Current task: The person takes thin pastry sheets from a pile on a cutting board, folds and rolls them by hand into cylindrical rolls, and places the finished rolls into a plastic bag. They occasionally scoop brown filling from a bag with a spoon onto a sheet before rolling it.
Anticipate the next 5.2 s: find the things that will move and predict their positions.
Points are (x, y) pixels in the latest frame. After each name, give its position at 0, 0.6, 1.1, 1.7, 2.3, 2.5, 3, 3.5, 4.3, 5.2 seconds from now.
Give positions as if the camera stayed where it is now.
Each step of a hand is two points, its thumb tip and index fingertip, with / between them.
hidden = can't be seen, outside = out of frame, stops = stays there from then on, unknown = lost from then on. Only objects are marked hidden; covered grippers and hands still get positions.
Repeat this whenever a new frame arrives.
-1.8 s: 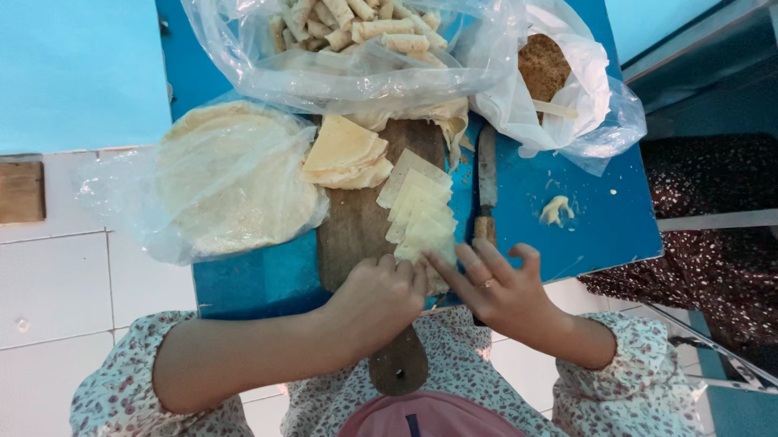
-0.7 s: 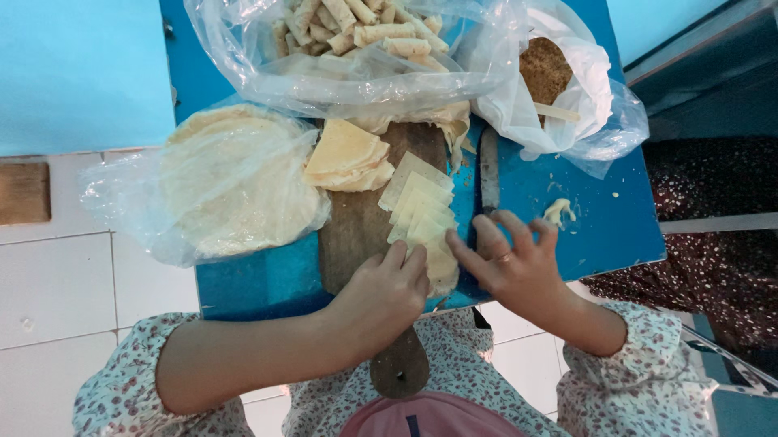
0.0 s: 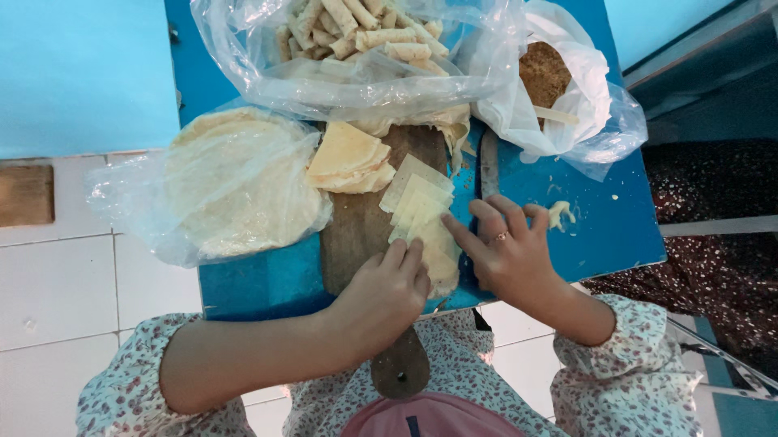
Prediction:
left hand: (405, 297)/(411, 264) (406, 300)/(411, 269) (438, 285)/(429, 269) (401, 252)/(411, 230) (395, 258)/(405, 231) (395, 260)/(407, 229) (395, 258)/(404, 233) (393, 260)/(405, 231) (403, 256)/(417, 230) (388, 238)/(397, 201)
right hand: (471, 245)/(444, 214) (521, 225)/(490, 188) (582, 251)/(564, 219) (531, 257)/(493, 231) (471, 226)/(435, 198) (469, 229)/(432, 202) (469, 217)/(418, 192) (461, 219)/(429, 187) (571, 251)/(555, 210) (454, 198)/(409, 175)

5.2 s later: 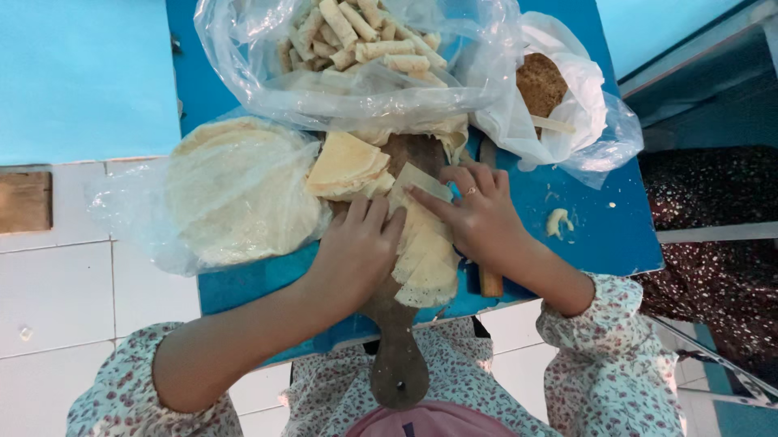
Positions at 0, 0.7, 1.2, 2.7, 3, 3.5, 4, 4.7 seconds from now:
white plastic spoon: (551, 124) (551, 124) (551, 124) (551, 124) (551, 124) (560, 122) (583, 103) (577, 101)
left hand: (387, 246)/(396, 209) (385, 246)/(394, 206) (384, 247)/(394, 206) (399, 242)/(417, 212) (399, 243)/(413, 215) (401, 239)/(411, 214) (407, 237)/(418, 213) (410, 235)/(419, 214)
right hand: (452, 206)/(407, 184) (444, 189)/(404, 163) (448, 197)/(403, 168) (626, 264)/(599, 246) (663, 199)/(660, 197) (588, 129)/(598, 114) (615, 111)/(635, 104) (635, 103)/(676, 92)

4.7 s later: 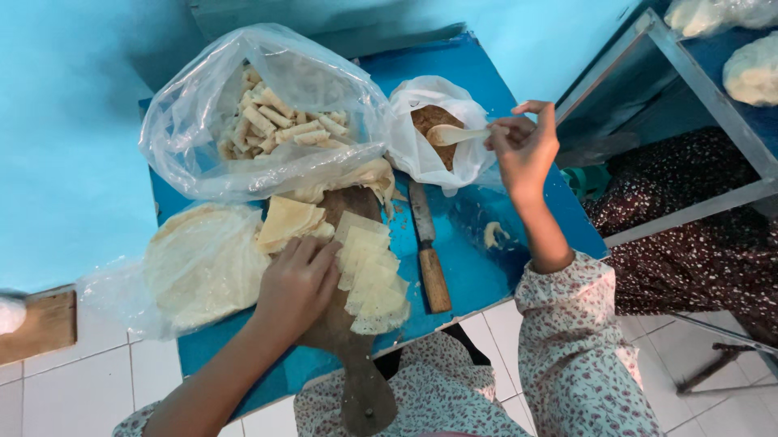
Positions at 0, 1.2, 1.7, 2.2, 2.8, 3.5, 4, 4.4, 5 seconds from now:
white plastic spoon: (467, 134) (412, 307) (475, 195) (439, 159) stops
left hand: (334, 267)/(336, 248) (356, 335)/(341, 323) (357, 336)/(340, 322) (358, 333)/(345, 322) (352, 329)/(346, 307) (369, 326)/(361, 308) (366, 329)/(360, 313) (372, 342)/(372, 312) (367, 318)/(366, 309)
right hand: (497, 126)/(519, 112) (438, 332)/(448, 332) (498, 207)/(510, 220) (400, 319)/(403, 289) (390, 312)/(410, 280) (381, 326)/(397, 306) (389, 340)/(384, 313) (388, 324)/(386, 303) (387, 311)/(383, 280)

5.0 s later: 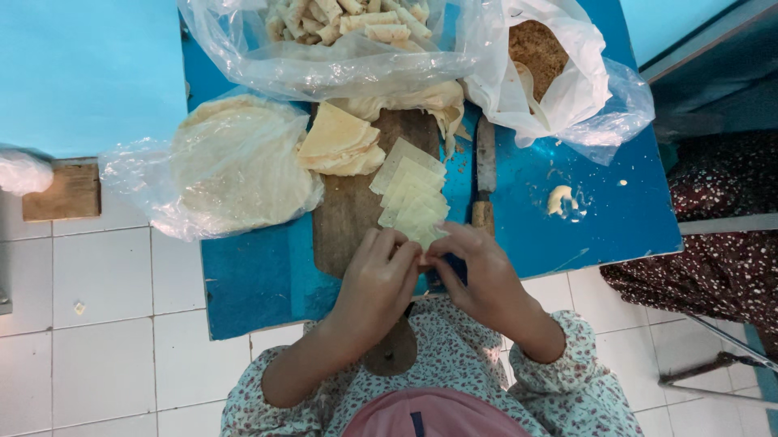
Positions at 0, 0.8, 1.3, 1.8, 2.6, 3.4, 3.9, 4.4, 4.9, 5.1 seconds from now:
white plastic spoon: (531, 96) (531, 96) (531, 96) (531, 96) (531, 96) (531, 96) (531, 96) (535, 83) (567, 63) (554, 69)
thin pastry sheet: (424, 255) (424, 252) (425, 244) (424, 245) (425, 250) (423, 243) (453, 212) hidden hidden hidden
left hand: (413, 266)/(415, 257) (417, 271)/(420, 250) (418, 262)/(419, 238) (418, 266)/(419, 240) (413, 257)/(417, 240) (415, 275)/(429, 241) (429, 231)/(454, 211) (418, 175)/(410, 145) (416, 250)/(389, 230) (413, 250)/(391, 234)
right hand: (436, 262)/(444, 230) (436, 264)/(444, 243) (438, 248)/(446, 222) (431, 257)/(440, 239) (439, 267)/(444, 255) (452, 238)/(472, 171) (501, 211)/(518, 148) (539, 116)/(559, 75) (586, 69)/(592, 30) (568, 67)/(580, 28)

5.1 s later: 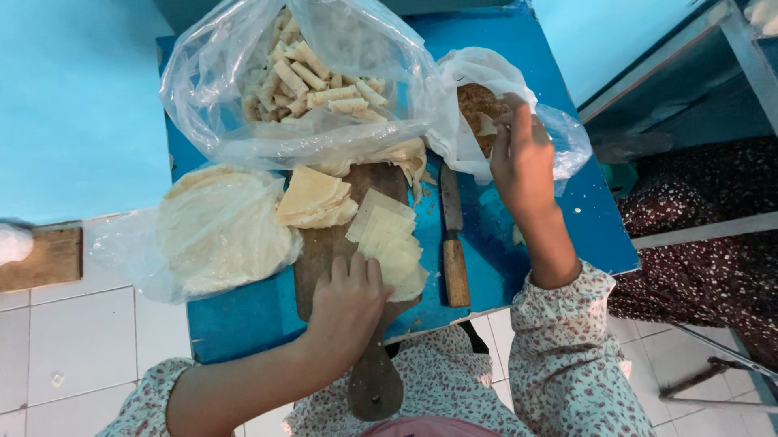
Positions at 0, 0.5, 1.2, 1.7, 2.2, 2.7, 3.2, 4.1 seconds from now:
white plastic spoon: (496, 124) (516, 124) (507, 127) (506, 126) (516, 122) (439, 265) (423, 287) (486, 147)
left hand: (388, 294)/(366, 281) (361, 299)/(370, 278) (369, 289)/(373, 274) (366, 288)/(370, 273) (367, 289)/(370, 273) (371, 287)/(370, 269) (377, 286)/(371, 267) (392, 292)/(393, 277)
right hand: (504, 125)/(507, 96) (536, 116)/(548, 88) (518, 122)/(526, 95) (514, 119)/(526, 94) (547, 112)/(574, 90) (463, 253)/(481, 225) (460, 305)/(454, 308) (418, 286)/(421, 260)

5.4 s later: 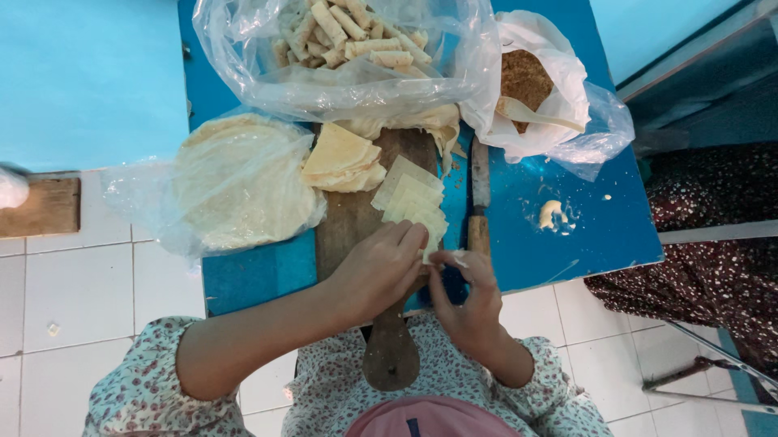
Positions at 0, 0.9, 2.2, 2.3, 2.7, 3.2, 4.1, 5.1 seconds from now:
thin pastry sheet: (429, 255) (430, 258) (425, 251) (424, 251) (424, 247) (424, 239) (424, 242) (417, 237)
left hand: (422, 264)/(419, 248) (426, 276)/(418, 261) (408, 272)/(419, 252) (406, 275)/(420, 251) (410, 257)/(418, 246) (407, 246)/(416, 234) (414, 260)/(417, 245) (412, 243)/(417, 204)
right hand: (432, 270)/(458, 257) (446, 268)/(442, 251) (434, 263)/(434, 246) (433, 263)/(436, 244) (437, 253)/(435, 239) (431, 245)/(438, 226) (432, 259)/(436, 245) (436, 256)/(433, 238)

